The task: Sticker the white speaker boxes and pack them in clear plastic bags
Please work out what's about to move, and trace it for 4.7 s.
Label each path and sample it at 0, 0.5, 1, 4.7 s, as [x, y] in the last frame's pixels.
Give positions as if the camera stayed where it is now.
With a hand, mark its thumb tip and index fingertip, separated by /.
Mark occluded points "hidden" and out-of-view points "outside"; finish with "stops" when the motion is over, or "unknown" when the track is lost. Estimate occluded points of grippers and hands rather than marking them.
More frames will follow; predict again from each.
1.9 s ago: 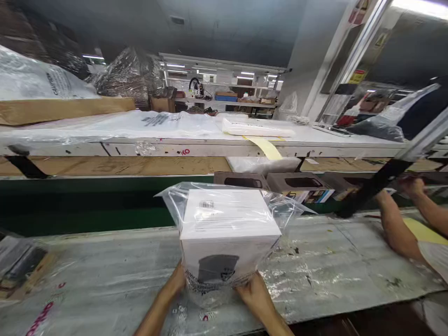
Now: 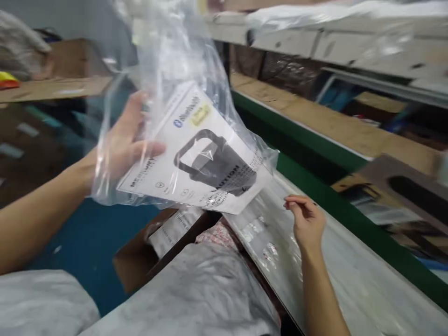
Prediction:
white speaker box in clear bag: hidden [98, 259] [121, 268] hidden
right hand: [288, 202]/[284, 201] [267, 211]/[264, 209] [270, 210]/[267, 208] [264, 202]/[263, 205]

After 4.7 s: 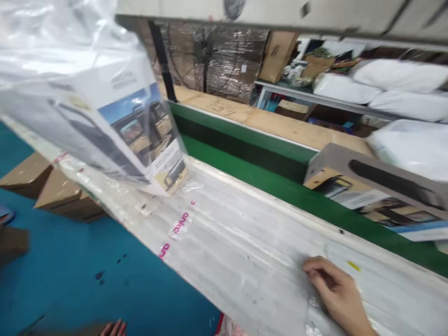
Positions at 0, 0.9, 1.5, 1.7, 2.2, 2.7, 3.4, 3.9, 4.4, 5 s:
white speaker box: [378, 193] [405, 186] outside outside hidden hidden hidden hidden outside outside
right hand: [305, 269]/[301, 272] outside unknown

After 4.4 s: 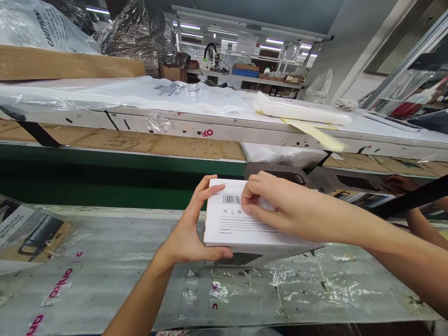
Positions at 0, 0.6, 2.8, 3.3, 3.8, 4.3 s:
white speaker box: [245, 229] [248, 220] stops
left hand: [234, 254]/[224, 187] [38, 33]/[81, 59] outside [195, 304]/[195, 304] [222, 331]/[205, 332] [198, 288]/[181, 288]
right hand: [245, 205]/[249, 211] [253, 193]/[251, 197] outside/[284, 329] outside/[316, 305] [295, 321]/[317, 306] [327, 312]/[316, 314]

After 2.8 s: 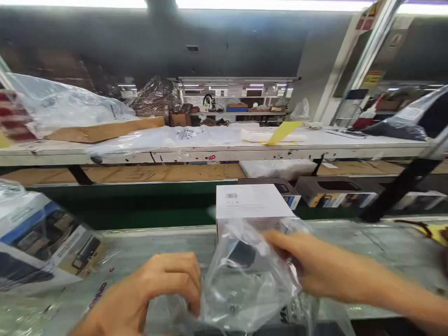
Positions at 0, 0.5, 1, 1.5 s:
clear plastic bag: [252, 285] [254, 317] [268, 315] [251, 300]
left hand: [188, 319]/[205, 315] [213, 264]/[213, 264] [233, 280]/[221, 282] [215, 257]/[202, 265]
right hand: [287, 269]/[266, 259] [311, 287]/[298, 263] [280, 268]/[293, 257] [292, 250]/[292, 260]

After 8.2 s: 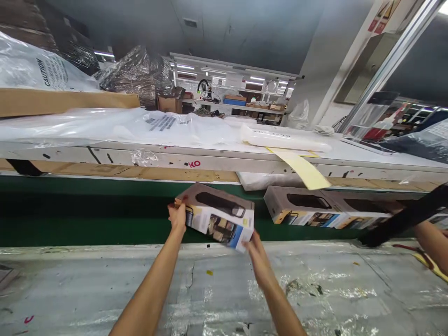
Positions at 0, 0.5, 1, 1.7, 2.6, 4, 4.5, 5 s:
white speaker box: [216, 217] [242, 272] [246, 271] [249, 270] [249, 270] [238, 269] [254, 276] [254, 276]
yellow sticker backing strip: [301, 168] [301, 168] [301, 168] [286, 173] [287, 174] [300, 157] stops
right hand: [242, 242]/[244, 226] [263, 306]/[259, 256] [265, 292]/[282, 235] [300, 164]/[294, 165] [297, 172]/[295, 174] [235, 237]/[237, 242] [254, 215]/[252, 215] [255, 213]/[257, 221]

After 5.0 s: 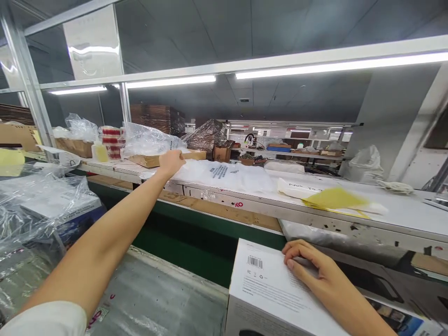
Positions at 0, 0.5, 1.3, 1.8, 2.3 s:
clear plastic bag: [214, 174] [211, 170] [269, 188] hidden outside
left hand: [184, 164]/[182, 162] [181, 152]/[179, 147] [254, 223]/[259, 233] unknown
right hand: [285, 254]/[289, 266] [284, 254]/[288, 267] [342, 271]/outside unknown

